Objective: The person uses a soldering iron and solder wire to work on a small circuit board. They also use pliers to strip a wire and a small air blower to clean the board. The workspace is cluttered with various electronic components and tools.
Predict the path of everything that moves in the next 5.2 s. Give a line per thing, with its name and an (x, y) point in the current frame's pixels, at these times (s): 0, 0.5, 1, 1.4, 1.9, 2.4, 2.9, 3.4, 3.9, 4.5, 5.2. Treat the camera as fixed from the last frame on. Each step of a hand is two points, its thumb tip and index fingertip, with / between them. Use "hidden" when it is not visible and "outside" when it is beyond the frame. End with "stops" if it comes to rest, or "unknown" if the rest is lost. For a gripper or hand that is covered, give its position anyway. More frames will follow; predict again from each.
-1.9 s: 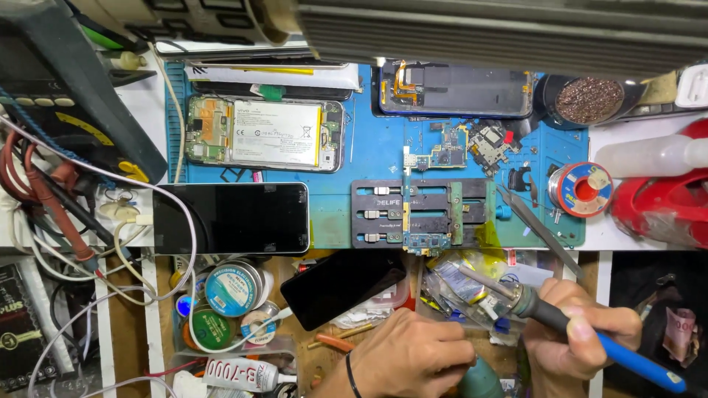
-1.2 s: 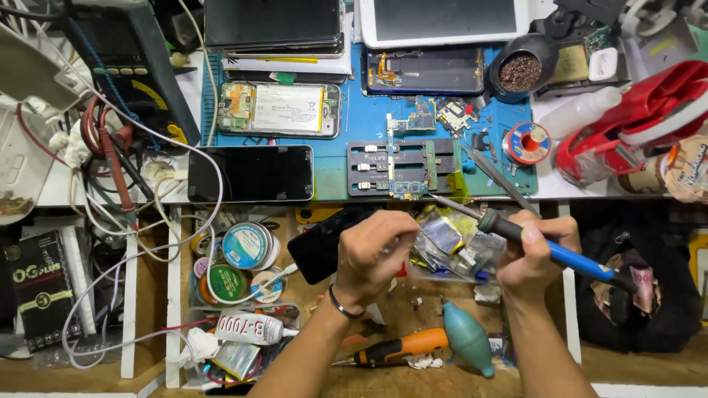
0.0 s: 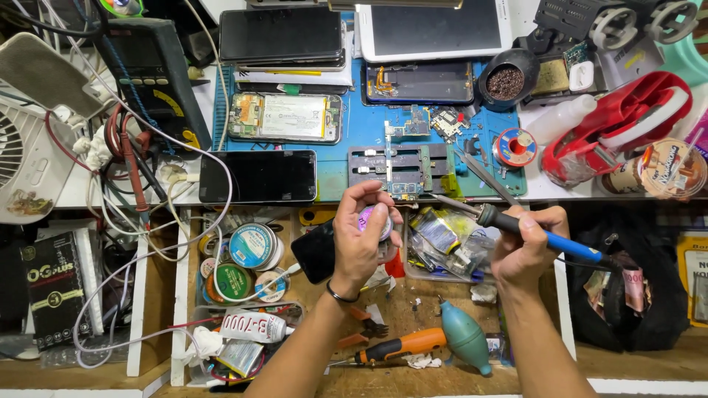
blue-handled soldering iron: (513, 224) (515, 224) (516, 224) (515, 223) (517, 223) (507, 223) (507, 223) (498, 222) stops
small spool of copper desoldering wick: (372, 222) (374, 228) (383, 233) (386, 239) (413, 231) (414, 229) (415, 228) (412, 228) stops
left hand: (383, 205)/(381, 186) (368, 203)/(386, 197) (374, 208)/(387, 195) (399, 217)/(389, 194) (415, 227)/(400, 226) (414, 230)/(399, 231) (415, 230)/(400, 230) (412, 230)/(398, 230) stops
right hand: (526, 215)/(526, 226) (527, 213)/(526, 225) (528, 214)/(527, 223) (529, 214)/(527, 222) (531, 211)/(529, 221) (515, 213)/(516, 223) (514, 213)/(517, 222) (504, 212)/(507, 221) stops

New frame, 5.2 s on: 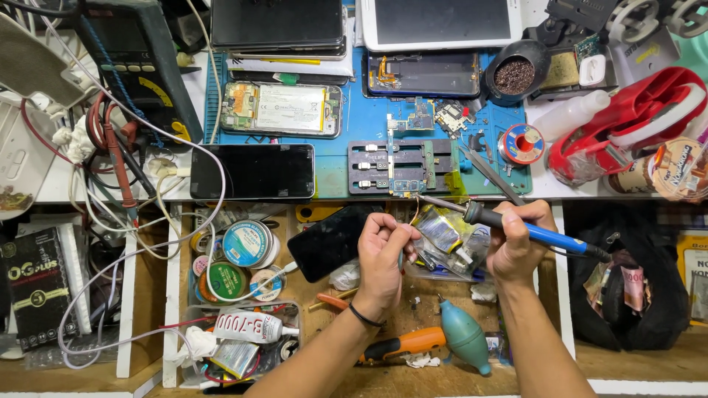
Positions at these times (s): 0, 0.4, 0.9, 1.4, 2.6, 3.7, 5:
right hand: (507, 211)/(508, 220) (507, 210)/(509, 220) (524, 212)/(526, 223) (512, 210)/(515, 222) stops

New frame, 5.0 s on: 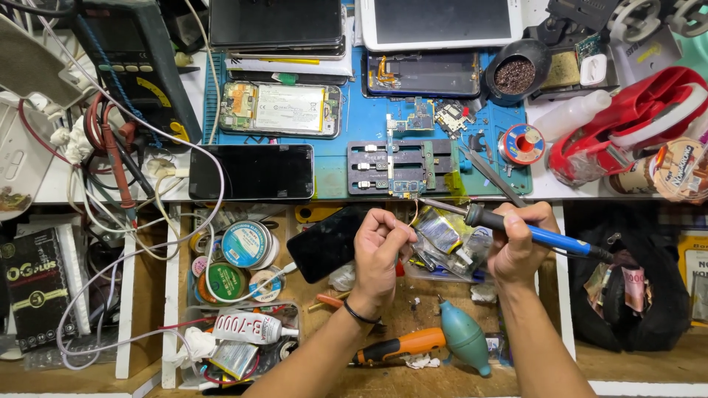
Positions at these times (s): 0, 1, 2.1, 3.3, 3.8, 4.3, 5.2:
blue-handled soldering iron: (501, 223) (502, 224) (496, 240) (471, 256) stops
small spool of copper desoldering wick: (410, 222) (405, 222) (398, 220) (392, 218) stops
left hand: (408, 227)/(393, 225) (403, 228)/(388, 224) (397, 225)/(382, 221) (388, 225)/(378, 227) stops
right hand: (508, 211)/(511, 225) (508, 212)/(511, 225) (500, 228)/(507, 240) (468, 259)/(476, 259) (469, 258)/(478, 259) (467, 264)/(472, 260) (466, 260)/(472, 255)

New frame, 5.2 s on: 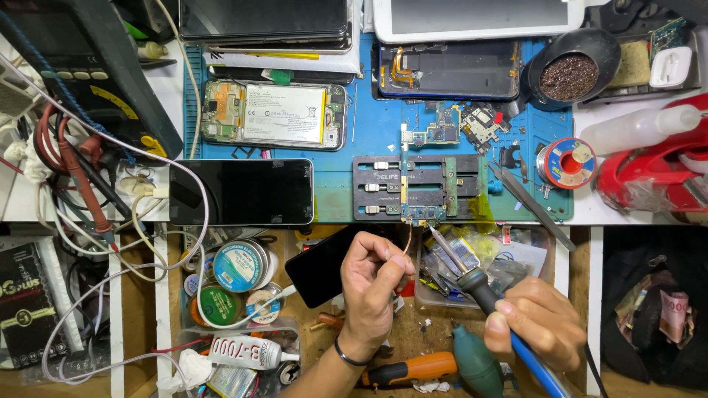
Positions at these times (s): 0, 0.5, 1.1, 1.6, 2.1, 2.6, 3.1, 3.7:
blue-handled soldering iron: (493, 306) (493, 308) (494, 309) (495, 309) (494, 308) (532, 310) (597, 261) (607, 246)
small spool of copper desoldering wick: (405, 249) (405, 249) (405, 249) (408, 250) (409, 250) (410, 249) (426, 256) (426, 261)
left hand: (398, 257)/(388, 260) (399, 256)/(389, 260) (399, 256)/(388, 261) (402, 258)/(391, 261) (403, 258)/(392, 261) (402, 257)/(392, 261) (420, 262)/(404, 263) (422, 268)/(408, 269)
right hand: (492, 311)/(500, 306) (492, 311)/(499, 308) (493, 312)/(500, 306) (493, 312)/(501, 307) (492, 308)/(497, 305) (545, 314)/(551, 318) (627, 260)/(610, 256) (638, 251)/(622, 242)

